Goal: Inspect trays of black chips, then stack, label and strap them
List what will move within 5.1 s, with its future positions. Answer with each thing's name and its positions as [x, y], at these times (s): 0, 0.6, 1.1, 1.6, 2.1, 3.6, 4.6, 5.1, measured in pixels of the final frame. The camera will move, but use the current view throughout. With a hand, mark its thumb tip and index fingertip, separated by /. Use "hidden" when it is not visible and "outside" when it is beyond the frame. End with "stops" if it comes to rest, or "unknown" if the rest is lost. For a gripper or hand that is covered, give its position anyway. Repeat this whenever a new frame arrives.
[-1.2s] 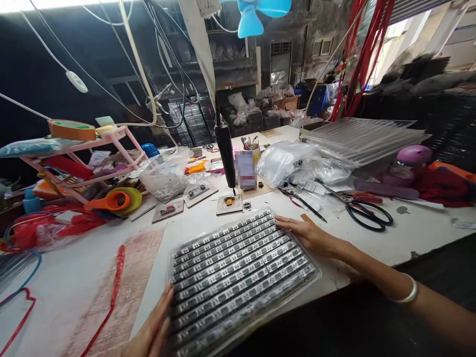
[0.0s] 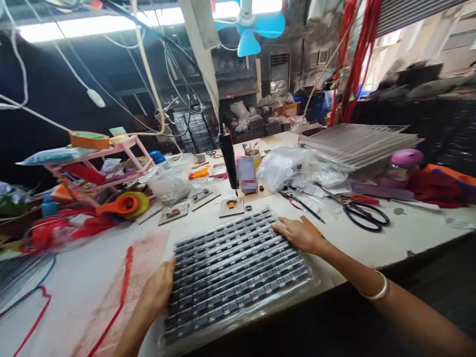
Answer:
tray of black chips: [234, 273] [235, 273] [235, 273] [242, 265] [245, 267] [237, 272] [238, 275] [246, 269]
clear ribbed plastic tray lid: [234, 270] [235, 271] [235, 271] [98, 287] [99, 311] [106, 304] stops
left hand: [173, 259]/[177, 272] [171, 293]/[173, 279] [165, 290]/[171, 278] outside [116, 329]/[115, 312] [191, 320]/[180, 284] [195, 329]/[174, 286] [199, 331]/[171, 291]
right hand: [273, 225]/[278, 230] [292, 249]/[284, 237] [292, 245]/[284, 235] [308, 238]/[299, 232] [299, 245]/[295, 242] [295, 243]/[289, 234] stops

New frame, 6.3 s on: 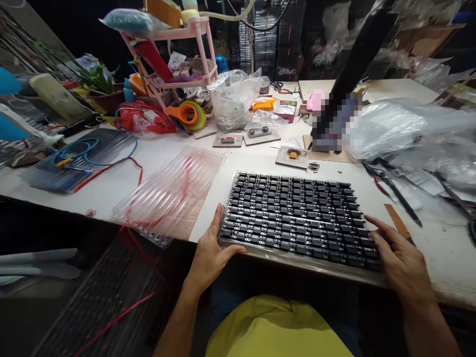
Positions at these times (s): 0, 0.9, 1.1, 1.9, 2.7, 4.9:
tray of black chips: [295, 218] [294, 212] [294, 211] [288, 209] [288, 210] [289, 216]
left hand: [243, 243]/[219, 203] [254, 239]/[243, 204] [264, 240]/[256, 206] [278, 243]/[282, 213] [279, 242]/[285, 214] [168, 212]/[146, 203]
right hand: [371, 232]/[367, 217] [377, 230]/[366, 218] [374, 236]/[368, 221] [374, 235]/[369, 222] [384, 238]/[372, 223] [377, 243]/[363, 226]

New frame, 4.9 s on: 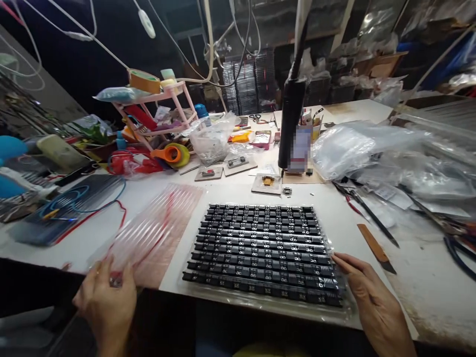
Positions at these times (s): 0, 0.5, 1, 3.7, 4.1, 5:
tray of black chips: [262, 251] [265, 252] [264, 260] outside outside outside
clear ribbed plastic tray lid: [152, 230] [104, 244] [244, 273] hidden hidden outside
left hand: [136, 263]/[116, 254] [87, 291]/[60, 293] [174, 258]/[182, 244] unknown
right hand: [348, 277]/[333, 257] [360, 272]/[346, 258] [338, 253]/[324, 228] outside outside outside

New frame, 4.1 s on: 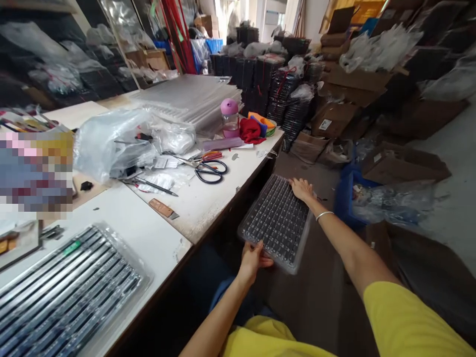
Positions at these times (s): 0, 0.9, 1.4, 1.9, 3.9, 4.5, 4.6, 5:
tray of black chips: [277, 220] [279, 224] [278, 225] [259, 220] stops
clear ribbed plastic tray lid: [277, 218] [274, 232] [264, 240] [243, 228] hidden hidden hidden hidden
black pen: [158, 186] [158, 186] [158, 186] [158, 186] [197, 146] [172, 199] [172, 190] [153, 196]
left hand: [260, 239]/[261, 241] [250, 281]/[253, 279] [87, 323]/[106, 291] [114, 293]/[128, 258] [112, 266]/[128, 262] stops
right hand: [287, 185]/[291, 181] [286, 198]/[285, 190] [259, 231]/[253, 218] unknown

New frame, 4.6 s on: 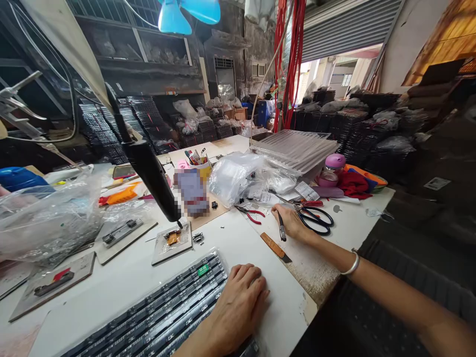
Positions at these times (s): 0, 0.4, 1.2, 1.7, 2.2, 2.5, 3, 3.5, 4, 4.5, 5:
black pen: [281, 225] [264, 226] [273, 236] [282, 233] [278, 240] [284, 243] [276, 241] [280, 240] [281, 233] [284, 243] [286, 224]
right hand: [274, 211]/[272, 213] [261, 213]/[258, 212] [261, 218]/[259, 223] [278, 216]/[273, 213] [271, 221]/[265, 223] [277, 224]/[271, 224] [272, 221]/[266, 221] [275, 220]/[269, 221] [278, 215]/[271, 214] [282, 224]/[272, 223] [280, 203]/[269, 201]

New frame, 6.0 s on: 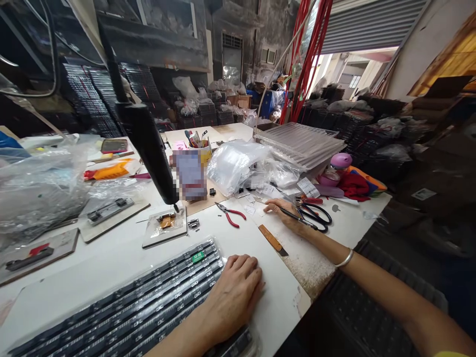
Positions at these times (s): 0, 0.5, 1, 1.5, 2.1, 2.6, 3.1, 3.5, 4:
black pen: [292, 215] [290, 222] [276, 222] [274, 230] [272, 212] [271, 235] [292, 265] [278, 280] [289, 265]
small white paper label: hidden hidden hidden hidden [259, 212] [258, 212] [255, 266] [253, 265] [252, 264]
left hand: [263, 282]/[265, 284] [262, 282]/[265, 283] [262, 282]/[264, 285] [262, 283]/[264, 285] [262, 283]/[263, 285] [262, 283]/[264, 286] [240, 255]/[242, 260] [256, 305]/[253, 280] [255, 308]/[252, 276]
right hand: [270, 205]/[265, 204] [274, 206]/[271, 205] [275, 207]/[273, 206] [270, 211]/[269, 212] [272, 201]/[274, 200] [262, 214]/[263, 214] [262, 256]/[265, 252] [254, 252]/[252, 250] [253, 259]/[254, 253]

